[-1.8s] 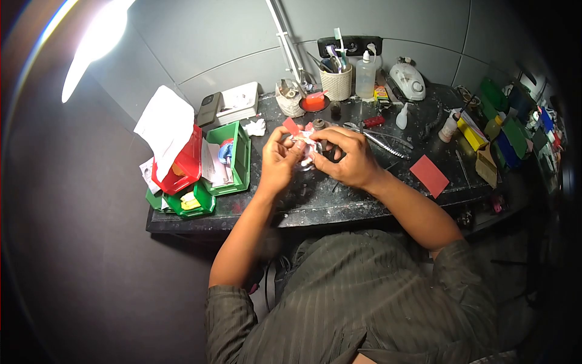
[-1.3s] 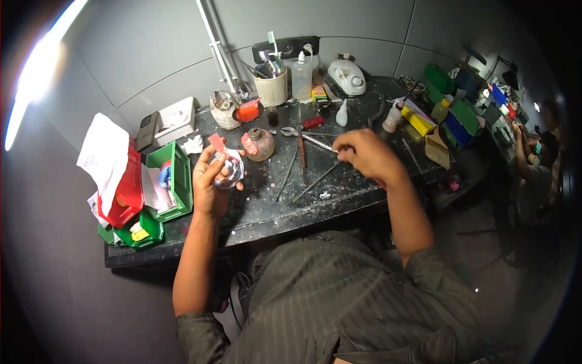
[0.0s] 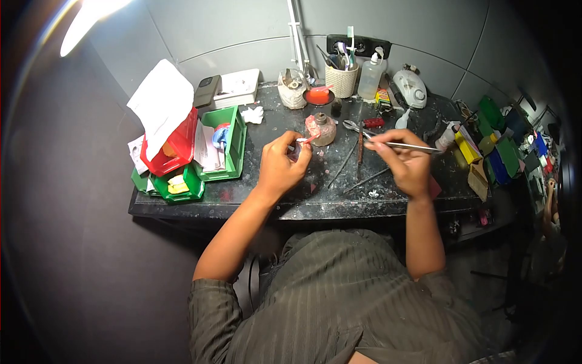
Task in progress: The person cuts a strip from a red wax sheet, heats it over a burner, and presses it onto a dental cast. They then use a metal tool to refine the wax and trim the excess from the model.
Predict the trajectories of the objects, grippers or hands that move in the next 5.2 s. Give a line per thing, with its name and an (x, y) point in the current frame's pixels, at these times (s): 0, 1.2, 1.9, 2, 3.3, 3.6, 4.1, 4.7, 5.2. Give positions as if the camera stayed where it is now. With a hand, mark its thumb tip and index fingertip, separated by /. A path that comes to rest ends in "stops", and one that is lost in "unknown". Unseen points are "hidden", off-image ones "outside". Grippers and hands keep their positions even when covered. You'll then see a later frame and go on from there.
white dental cast with wax: (297, 147) (307, 150) (310, 150) (309, 150) (314, 164) (316, 155) (320, 155) (319, 161) (323, 156)
small red wax strip: (310, 139) (317, 139) (316, 138) (316, 138) (325, 151) hidden hidden hidden hidden
flat steel scalpel: (402, 146) (345, 175) (344, 174) (344, 174) (357, 169) (366, 162) (347, 167) (343, 172) (351, 164)
left hand: (307, 144)/(303, 142) (313, 151)/(312, 153) (315, 153)/(315, 149) (316, 152)/(315, 149) (314, 154)/(318, 160) (313, 155)/(313, 139) (321, 153)/(320, 138) (321, 155)/(320, 147) (321, 152)/(320, 135)
right hand: (380, 144)/(379, 138) (325, 161)/(323, 153) (326, 159)/(323, 152) (326, 159)/(324, 151) (337, 153)/(337, 148) (343, 149)/(343, 142) (330, 161)/(333, 147) (332, 161)/(332, 149) (333, 157)/(338, 144)

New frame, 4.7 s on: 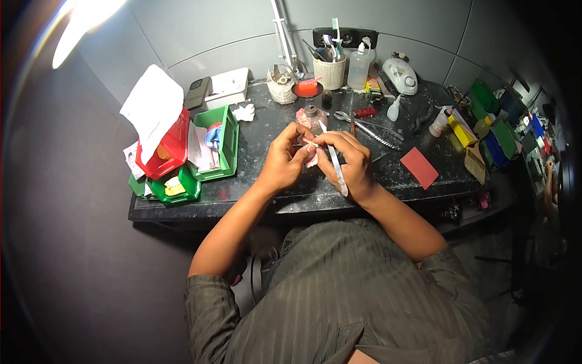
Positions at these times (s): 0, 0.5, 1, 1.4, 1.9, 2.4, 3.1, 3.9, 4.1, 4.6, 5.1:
flat steel scalpel: (335, 161) (343, 153) (344, 162) (359, 161) (360, 169) (358, 169) (348, 179) (346, 174) (347, 174) (352, 168) (348, 171)
left hand: (313, 147)/(311, 139) (312, 144)/(310, 126) (309, 145)/(329, 135) (318, 154)/(315, 129) (308, 149)/(319, 132) (306, 149)/(319, 136) (312, 151)/(298, 140) (312, 153)/(302, 140) (311, 153)/(301, 141) (313, 156)/(300, 142) (315, 159)/(301, 143)
right hand: (323, 151)/(322, 139) (324, 148)/(328, 134) (328, 150)/(326, 142) (338, 141)/(332, 127) (332, 158)/(331, 151) (331, 156)/(329, 151) (321, 160)/(322, 149) (323, 158)/(322, 151) (324, 158)/(324, 152) (329, 154)/(329, 145) (326, 157)/(324, 151)

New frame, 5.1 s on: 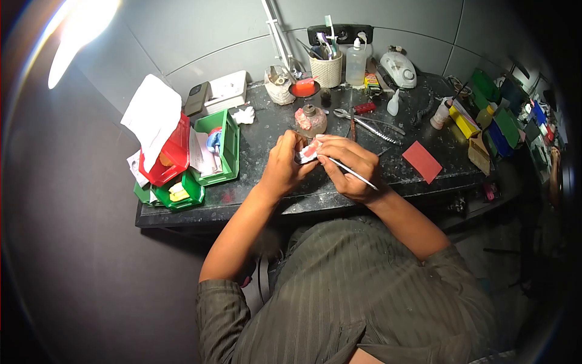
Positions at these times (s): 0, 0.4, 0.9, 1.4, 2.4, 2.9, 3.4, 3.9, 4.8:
white dental cast with wax: (308, 152) (314, 150) (304, 146) (300, 167) (299, 175) (309, 144) (303, 139) (289, 145) (299, 153)
flat steel scalpel: (347, 169) (362, 156) (352, 164) (352, 168) (348, 182) (364, 154) (359, 157) (348, 171) (347, 165)
left hand: (316, 158)/(301, 144) (326, 163)/(303, 146) (318, 157)/(299, 141) (305, 163)/(298, 160) (291, 172)/(301, 168) (314, 155)/(303, 143) (298, 133)/(307, 120) (265, 116)/(311, 137) (298, 152)/(311, 153)
right hand: (324, 156)/(322, 150) (339, 142)/(338, 129) (326, 153)/(322, 144) (324, 165)/(322, 158) (316, 176)/(315, 170) (343, 142)/(338, 130) (337, 155)/(324, 144) (322, 167)/(310, 160) (319, 161)/(321, 153)

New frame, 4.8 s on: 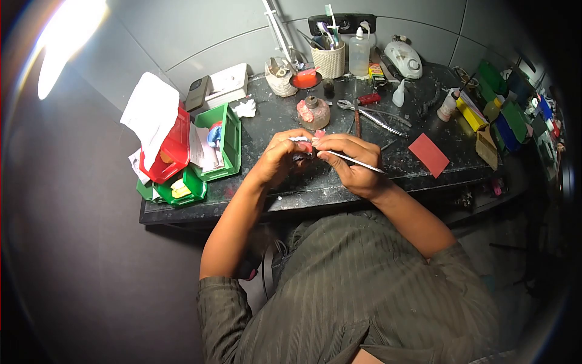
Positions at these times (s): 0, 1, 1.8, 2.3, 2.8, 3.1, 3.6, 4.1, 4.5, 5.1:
white dental cast with wax: (301, 147) (306, 141) (308, 136) (301, 142) (292, 147) (292, 151) (288, 148) (276, 132) (270, 114) (280, 113)
flat steel scalpel: (350, 159) (356, 158) (355, 161) (374, 153) (372, 154) (371, 154) (398, 97) hidden hidden hidden
wooden-handled wax knife: (357, 123) (357, 123) (357, 123) (357, 123) (357, 123) (357, 123) (357, 123) (357, 123) (357, 133) (359, 111)
left hand: (299, 146)/(314, 146) (306, 141)/(320, 133) (301, 137)/(320, 128) (289, 135)/(315, 139) (277, 140)/(305, 146) (272, 144)/(306, 153) (275, 141)/(301, 149) (256, 119)/(295, 117) (273, 113)/(263, 95) (284, 120)/(275, 103)
right hand: (321, 155)/(323, 147) (329, 147)/(329, 142) (330, 142)/(331, 137) (348, 136)/(346, 129) (346, 137)/(344, 132) (344, 139)/(341, 132) (388, 111)/(392, 137) (406, 120)/(424, 122) (351, 123)/(360, 126) (355, 109)/(357, 115)

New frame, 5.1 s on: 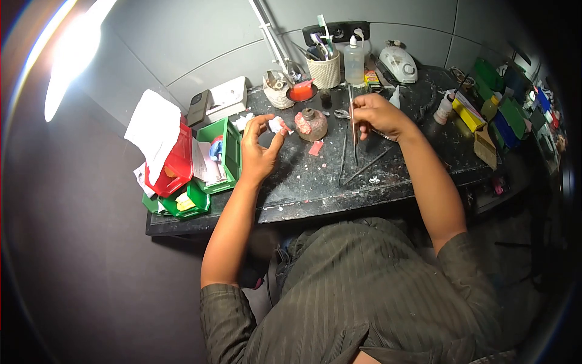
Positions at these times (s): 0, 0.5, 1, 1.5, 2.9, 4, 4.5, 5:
white dental cast with wax: (278, 126) (282, 125) (285, 127) (285, 128) (286, 129) (268, 140) (269, 146) (275, 145)
wooden-handled wax knife: (353, 122) (342, 92) (338, 94) (333, 92) (320, 110) (332, 100) (340, 93) (331, 97)
left hand: (282, 133)/(273, 117) (286, 135)/(275, 117) (288, 138)/(278, 116) (287, 138)/(278, 116) (290, 140)/(280, 117) (238, 117)/(268, 121) (238, 119)/(272, 130) (243, 117)/(279, 127)
right hand: (351, 119)/(353, 124) (346, 96)/(344, 87) (347, 94)/(345, 88) (347, 92)/(342, 83) (328, 111)/(326, 103) (346, 95)/(342, 91) (354, 87)/(352, 82) (351, 88)/(348, 85)

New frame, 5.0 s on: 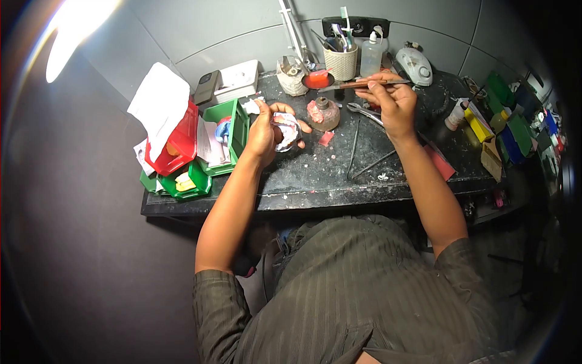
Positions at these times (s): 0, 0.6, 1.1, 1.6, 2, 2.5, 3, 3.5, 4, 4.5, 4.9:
white dental cast with wax: (286, 131) (297, 132) (296, 132) (295, 131) (297, 129) (295, 127) (297, 128) (295, 125) (296, 123) (295, 125) (295, 117)
wooden-handled wax knife: (362, 85) (363, 86) (363, 86) (361, 87) (357, 93) (348, 102) (346, 100) (355, 91) (364, 86) stops
left hand: (256, 98)/(291, 113) (304, 127)/(302, 118) (303, 128)/(301, 122) (302, 128)/(301, 119) (303, 129)/(298, 113) (303, 129)/(293, 112) (304, 130)/(294, 112) (304, 127)/(292, 113) (303, 125)/(300, 108) (302, 124)/(303, 105) (279, 102)/(297, 97)
right hand: (371, 82)/(368, 78) (372, 82)/(368, 82) (370, 82)/(367, 80) (369, 83)/(366, 82) (366, 90)/(361, 86) (358, 97)/(353, 94) (356, 96)/(350, 93) (363, 89)/(359, 87) (371, 83)/(368, 81) stops

